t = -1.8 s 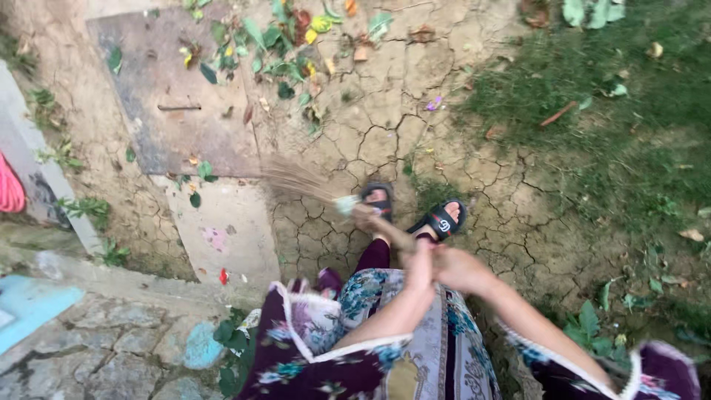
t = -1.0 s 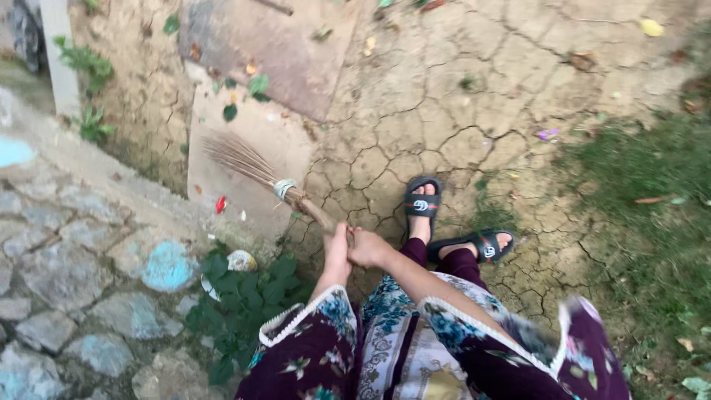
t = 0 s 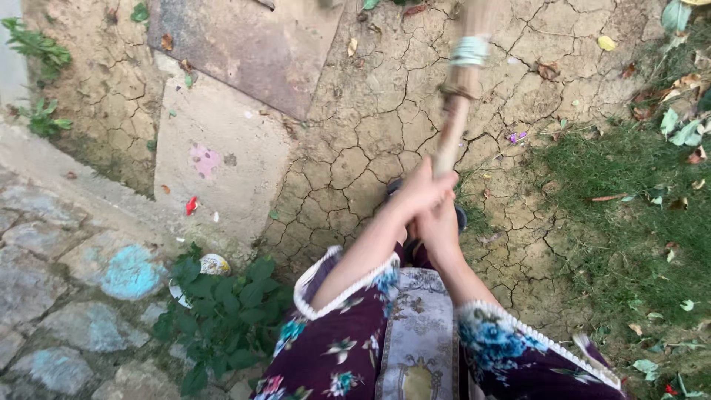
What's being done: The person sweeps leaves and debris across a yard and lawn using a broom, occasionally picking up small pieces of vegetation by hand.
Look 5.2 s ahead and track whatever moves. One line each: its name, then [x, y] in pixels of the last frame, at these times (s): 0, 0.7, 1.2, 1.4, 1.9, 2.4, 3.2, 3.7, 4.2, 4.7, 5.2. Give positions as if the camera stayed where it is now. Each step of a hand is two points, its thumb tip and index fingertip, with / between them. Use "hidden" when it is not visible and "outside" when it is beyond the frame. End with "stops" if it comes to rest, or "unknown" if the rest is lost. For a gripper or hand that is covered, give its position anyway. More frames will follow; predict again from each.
straw broom with wooden handle: [470, 52] [642, 55] [341, 173] [439, 161] [190, 181] [127, 231] [139, 192] [71, 201] [64, 163] [49, 83] [126, 1]
left hand: [457, 176]/[443, 166] [561, 195]/[546, 171] [393, 237]/[390, 236] [394, 284]/[383, 256] [251, 230]/[259, 235] [197, 254]/[203, 256] [130, 278]/[144, 270] [117, 243]/[131, 247] [89, 212]/[101, 216] [78, 175]/[84, 174] [95, 122]/[106, 113]
right hand: [416, 201]/[419, 194] [506, 208]/[519, 200] [382, 259]/[385, 250] [362, 305]/[376, 283] [233, 253]/[234, 246] [194, 282]/[210, 257] [142, 308]/[162, 299] [95, 267]/[105, 261] [104, 243]/[115, 238] [52, 200]/[71, 188] [75, 138]/[97, 137]

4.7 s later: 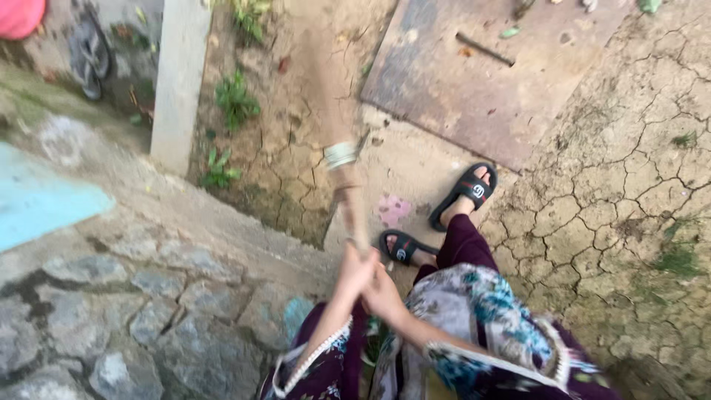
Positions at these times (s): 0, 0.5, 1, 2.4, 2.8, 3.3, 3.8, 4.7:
straw broom with wooden handle: [340, 154] [479, 80] [629, 66] [547, 111] outside outside outside outside
left hand: [374, 250]/[366, 246] [450, 205]/[436, 191] [534, 183]/[519, 157] [519, 211]/[508, 208] [629, 143]/[604, 133] outside/[701, 62] outside unknown
right hand: [358, 279]/[362, 263] [422, 221]/[425, 215] [500, 185]/[516, 172] [479, 220]/[469, 224] [623, 145]/[628, 137] outside/[695, 49] outside outside

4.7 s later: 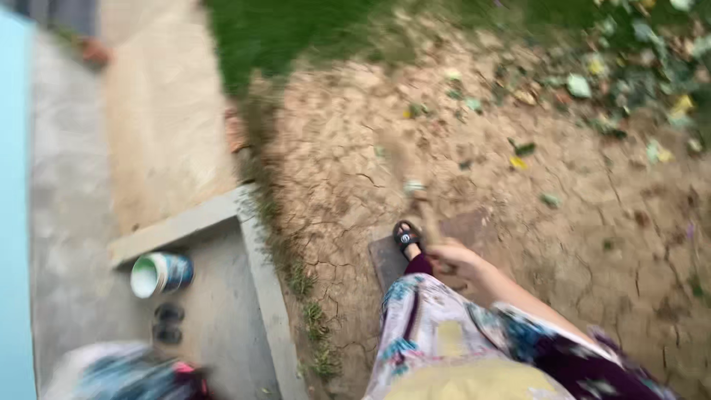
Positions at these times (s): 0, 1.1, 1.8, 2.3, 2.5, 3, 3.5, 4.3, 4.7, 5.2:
straw broom with wooden handle: [414, 188] [472, 99] [470, 19] outside [475, 30] outside [449, 93] [494, 97] outside [576, 58]
left hand: [184, 220]/[197, 204] [478, 151]/[474, 151] [467, 63]/[468, 68] [461, 13]/[464, 19] [417, 55]/[421, 59] [402, 28]/[401, 28] [411, 64]/[414, 68] [444, 80]/[443, 81] [511, 13]/[505, 19] [505, 68]/[504, 70]
right hand: [428, 250]/[429, 252] [461, 144]/[468, 142] [453, 65]/[467, 72] [435, 16]/[456, 27] [394, 53]/[413, 57] [390, 15]/[395, 24] [409, 38]/[411, 44] [457, 49]/[457, 55] [501, 7]/[516, 11] [504, 52]/[509, 61]

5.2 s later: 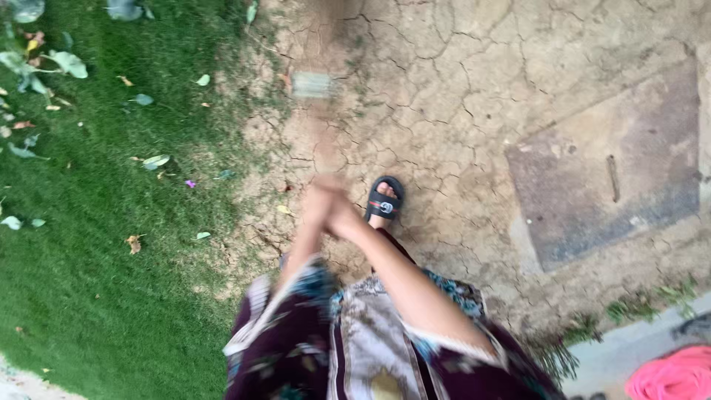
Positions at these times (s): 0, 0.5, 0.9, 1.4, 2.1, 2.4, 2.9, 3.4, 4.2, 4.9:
straw broom with wooden handle: [312, 86] [502, 45] outside outside outside outside outside outside outside outside
left hand: [343, 193]/[340, 190] [457, 181]/[446, 174] [290, 66]/[289, 76] [525, 67]/[521, 31] outside outside outside outside outside outside
right hand: [331, 209]/[334, 191] [424, 194]/[430, 187] [299, 94]/[302, 93] [477, 85]/[494, 77] outside outside outside outside outside outside

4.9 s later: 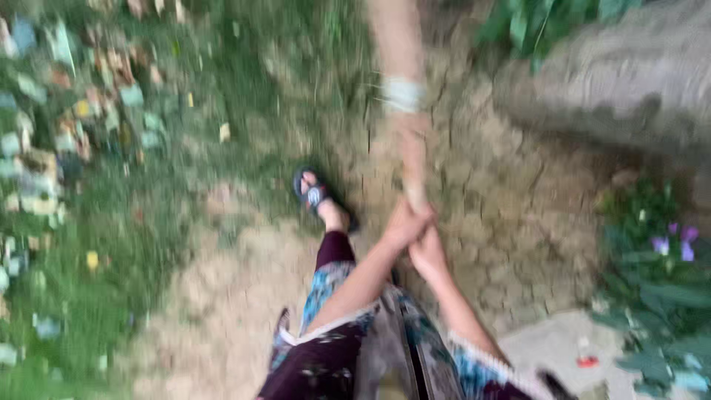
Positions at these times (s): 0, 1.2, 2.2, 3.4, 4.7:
straw broom with wooden handle: [401, 94] outside outside outside outside
left hand: [431, 211]/[424, 207] [519, 99]/[501, 111] [521, 63]/[529, 61] outside [368, 65]/[365, 71]
right hand: [403, 221]/[411, 198] [502, 112]/[497, 110] outside outside [339, 100]/[346, 86]

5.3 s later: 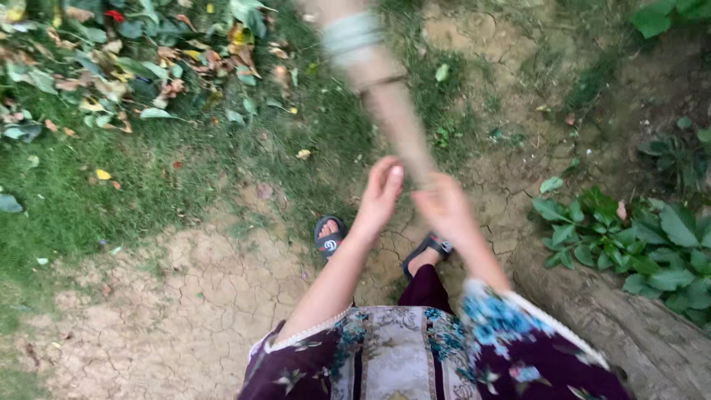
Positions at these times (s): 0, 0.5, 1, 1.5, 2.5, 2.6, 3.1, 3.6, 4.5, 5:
straw broom with wooden handle: [353, 39] [255, 31] [490, 228] [298, 234] [225, 231] [111, 225] [237, 199] [6, 176] [462, 24] outside
left hand: [397, 172]/[398, 166] [307, 176]/[321, 182] [360, 260]/[363, 257] [349, 346]/[352, 330] [229, 322]/[235, 303] [169, 298]/[169, 297] [211, 280]/[220, 259] [157, 235]/[171, 242] [472, 195]/[472, 199] [486, 32]/[493, 38]
right hand: [417, 197]/[429, 174] [331, 127]/[333, 125] [431, 283]/[429, 284] [330, 367]/[341, 341] [201, 330]/[210, 322] [135, 328]/[143, 316] [169, 292]/[180, 276] [141, 273]/[152, 240] [468, 223]/[476, 202] [574, 58]/[574, 66]

